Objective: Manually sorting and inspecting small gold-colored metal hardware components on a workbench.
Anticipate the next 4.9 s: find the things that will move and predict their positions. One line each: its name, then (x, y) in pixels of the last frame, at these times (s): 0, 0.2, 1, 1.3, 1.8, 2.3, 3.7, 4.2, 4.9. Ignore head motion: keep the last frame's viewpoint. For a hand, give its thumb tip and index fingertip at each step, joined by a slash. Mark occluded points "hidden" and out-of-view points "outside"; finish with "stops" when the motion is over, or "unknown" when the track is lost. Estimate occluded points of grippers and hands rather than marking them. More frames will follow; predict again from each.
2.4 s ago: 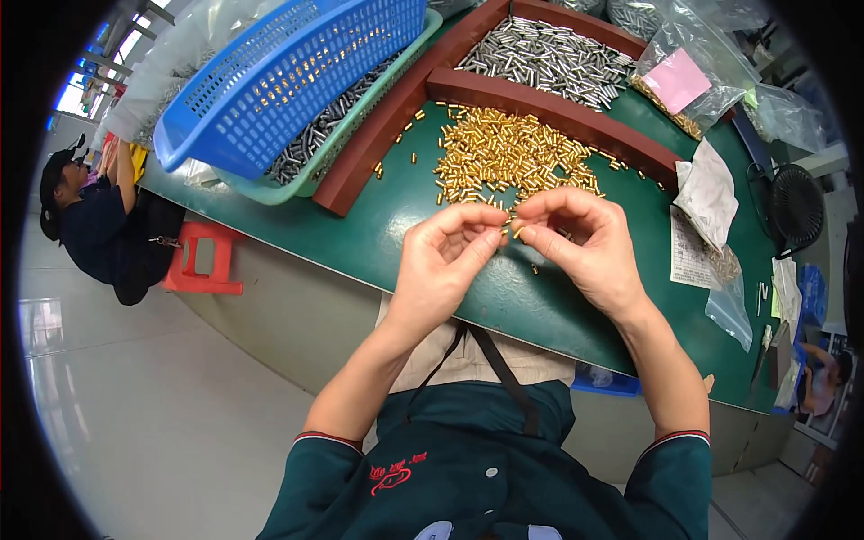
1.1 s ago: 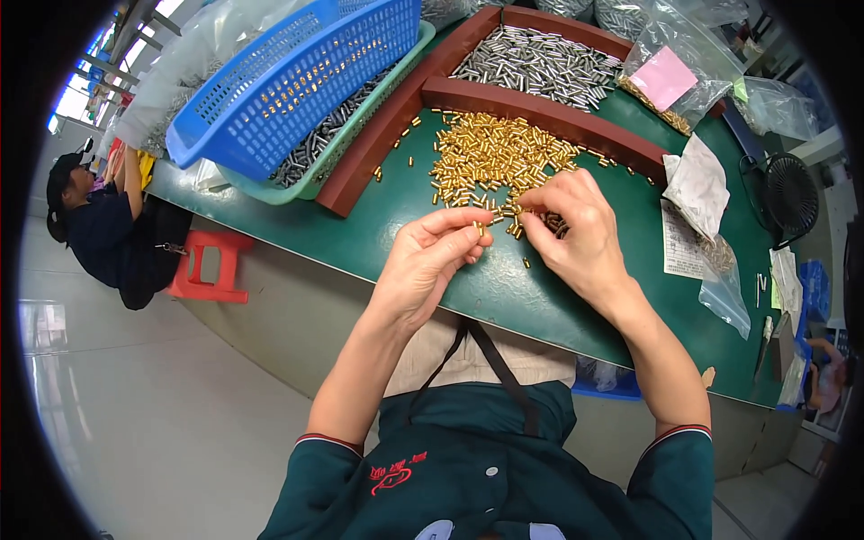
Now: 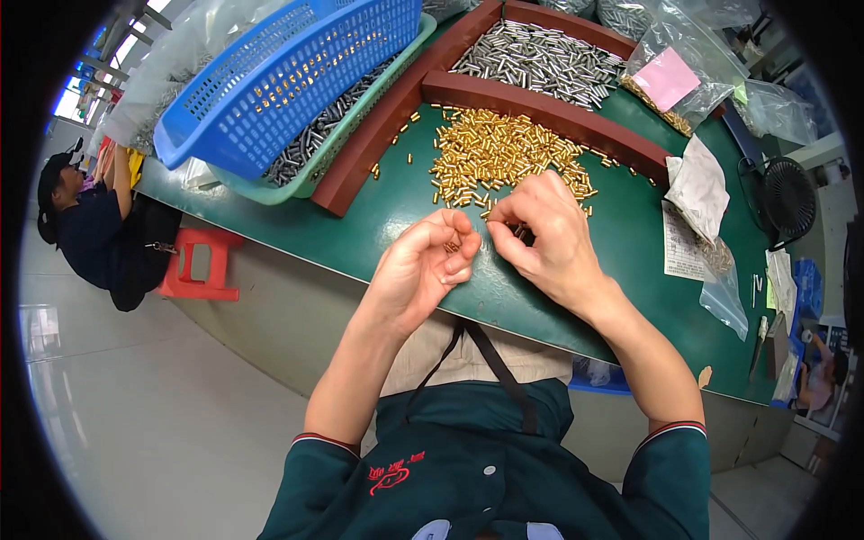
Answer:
handful of small gold metal components: (451, 247) (476, 251) (486, 259) (497, 262) (499, 263) (499, 257) hidden (504, 256) (501, 261)
left hand: (449, 225)/(462, 228) (474, 211)/(493, 229) (485, 233)/(498, 245) (487, 234)/(497, 253) (499, 235)/(504, 260) (526, 248)/(537, 257) (516, 241)/(529, 262) (495, 235)/(514, 251) (499, 234)/(513, 256)
right hand: (496, 228)/(502, 223) (503, 214)/(494, 222) (598, 200)/(597, 199) (595, 224)/(596, 214) (583, 227)/(586, 214) (543, 258)/(548, 241) (534, 262)/(519, 231) (597, 212)/(596, 206) (571, 243)/(571, 238)

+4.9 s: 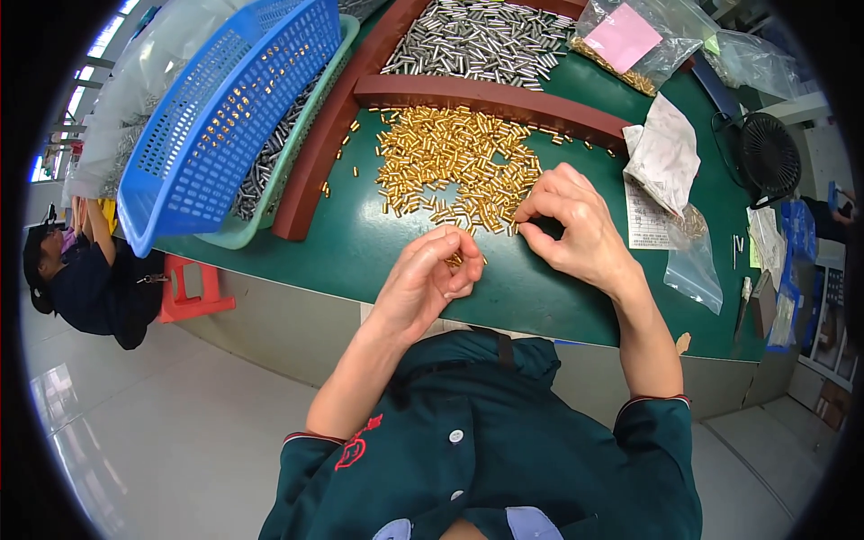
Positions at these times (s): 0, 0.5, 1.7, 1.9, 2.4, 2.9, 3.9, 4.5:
small gold metal component: hidden hidden hidden (514, 225) (513, 222) (481, 248) hidden hidden
left hand: (449, 235)/(466, 254) (452, 236)/(466, 255) (453, 234)/(465, 255) (453, 237)/(467, 257) (453, 241)/(469, 257) (453, 223)/(483, 245) (444, 221)/(479, 253) (444, 223)/(478, 254)
right hand: (528, 227)/(527, 223) (525, 239)/(531, 226) (515, 235)/(512, 225) (514, 222)/(505, 216) (516, 219)/(504, 208) (488, 250)/(473, 240) (473, 172)/(484, 162) (468, 168)/(478, 162)

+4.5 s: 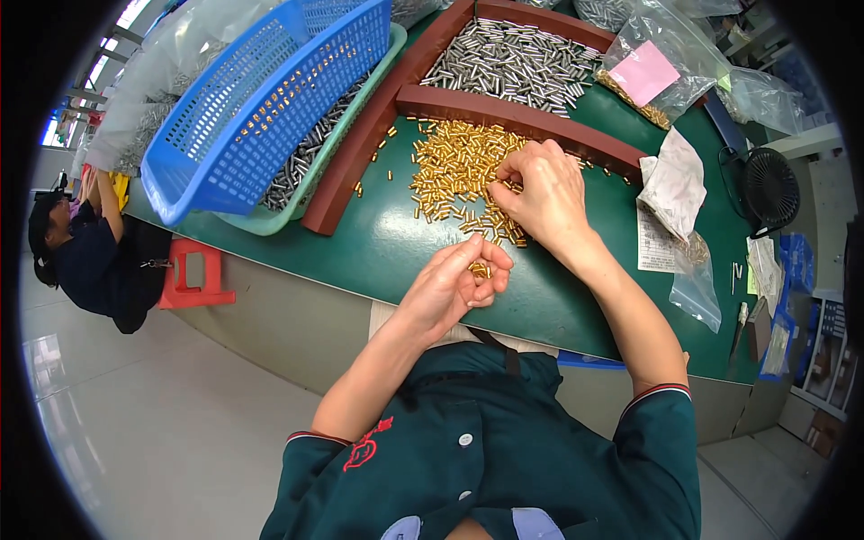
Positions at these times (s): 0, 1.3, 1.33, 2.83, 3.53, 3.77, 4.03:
left hand: (473, 233)/(502, 265) (491, 232)/(507, 255) (492, 234)/(508, 256) (470, 240)/(495, 264) stops
right hand: (495, 185)/(505, 180) (516, 227)/(511, 232) (513, 229)/(508, 234) (506, 237)/(482, 240) (506, 240)/(482, 241) (510, 234)/(488, 236) (507, 235)/(493, 233)

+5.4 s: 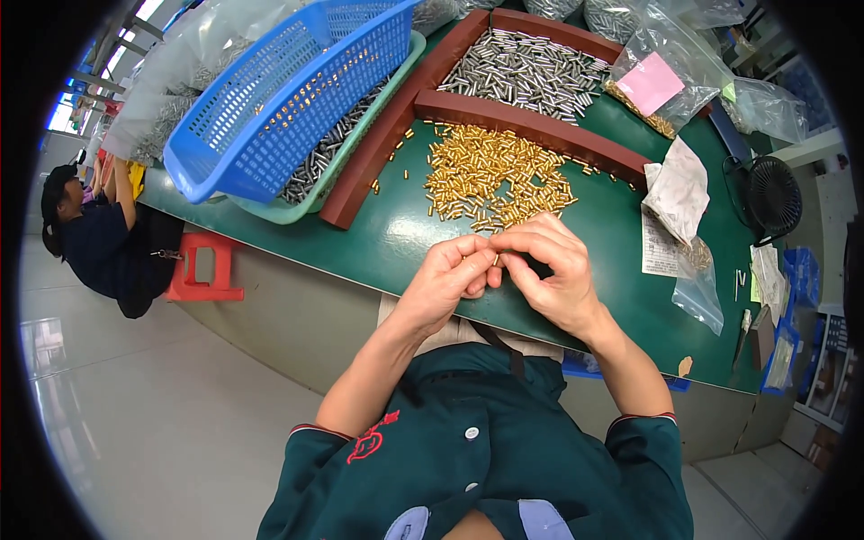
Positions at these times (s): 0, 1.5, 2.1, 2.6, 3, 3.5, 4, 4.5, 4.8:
left hand: (486, 249)/(495, 261) (464, 248)/(462, 224) (461, 246)/(463, 231) (494, 238)/(492, 215) (487, 236)/(487, 219) (472, 232)/(476, 216) (470, 234)/(490, 239) (471, 237)/(496, 245) (452, 234)/(468, 247)
right hand: (508, 253)/(496, 242) (502, 206)/(496, 191) (508, 193)/(503, 186) (514, 216)/(511, 202) (499, 226)/(495, 215) (495, 226)/(487, 211) (495, 223)/(484, 205) (484, 238)/(479, 214) (518, 186)/(518, 176)

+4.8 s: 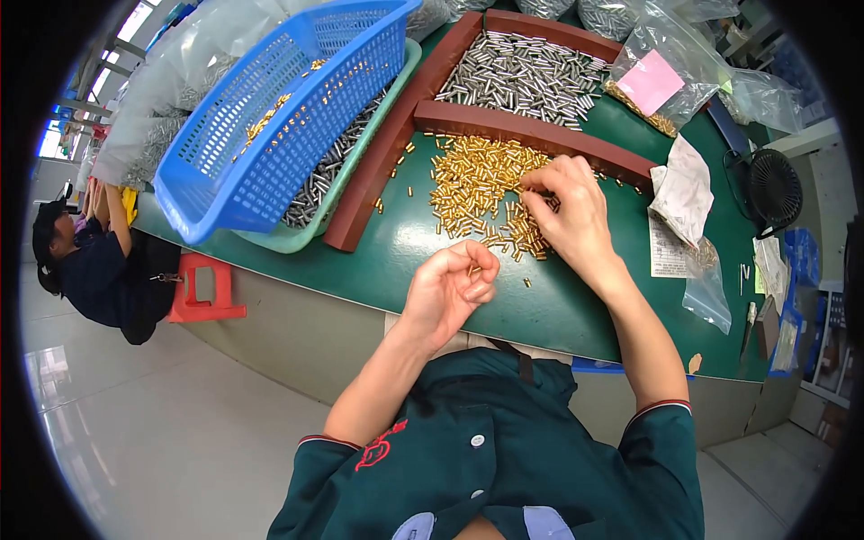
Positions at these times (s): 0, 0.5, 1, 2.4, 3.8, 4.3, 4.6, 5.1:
small gold metal component: hidden hidden hidden hidden (514, 269) (514, 254) (509, 254) (505, 249)
left hand: (462, 252)/(479, 265) (467, 247)/(483, 269) (465, 243)/(484, 267) (466, 244)/(480, 264) (495, 252)/(508, 270) (487, 249)/(503, 269) (484, 246)/(499, 269) (482, 245)/(501, 260)
right hand: (525, 197)/(525, 186) (511, 188)/(512, 180) (505, 229)/(505, 225) (539, 202)/(537, 196) (520, 266)/(511, 264) (514, 250)/(501, 242) (509, 251)/(497, 241) (507, 245)/(499, 234)

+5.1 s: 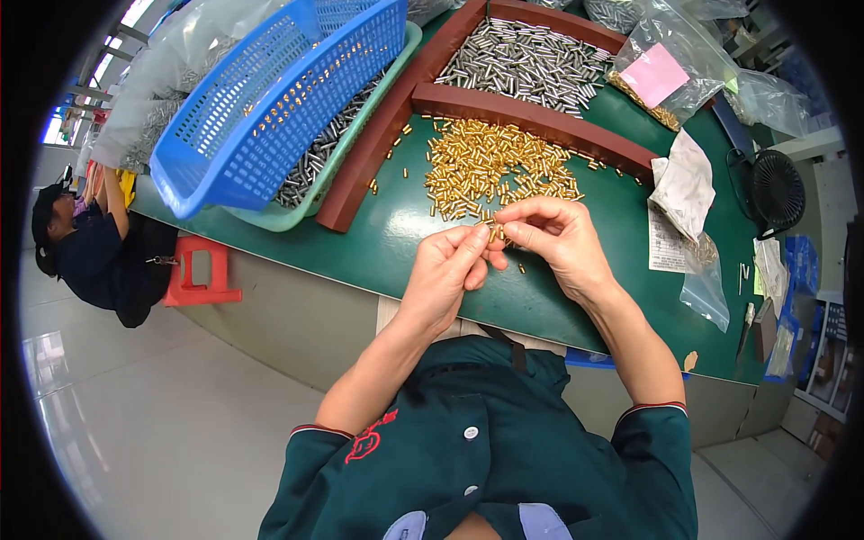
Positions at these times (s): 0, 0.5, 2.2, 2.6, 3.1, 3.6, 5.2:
handful of small gold metal components: hidden hidden (439, 250) (448, 250) (459, 250) (470, 250) (477, 270)
left hand: (477, 228)/(497, 245) (480, 228)/(501, 245) (435, 220)/(454, 237) (483, 228)/(489, 228) (476, 225)/(486, 227) (466, 222)/(483, 228) (478, 230)/(500, 262)
right hand: (503, 229)/(495, 218) (497, 233)/(491, 222) (513, 192)/(513, 186) (517, 229)/(506, 228) (502, 240)/(492, 236) (500, 242)/(484, 235) (497, 240)/(497, 250)

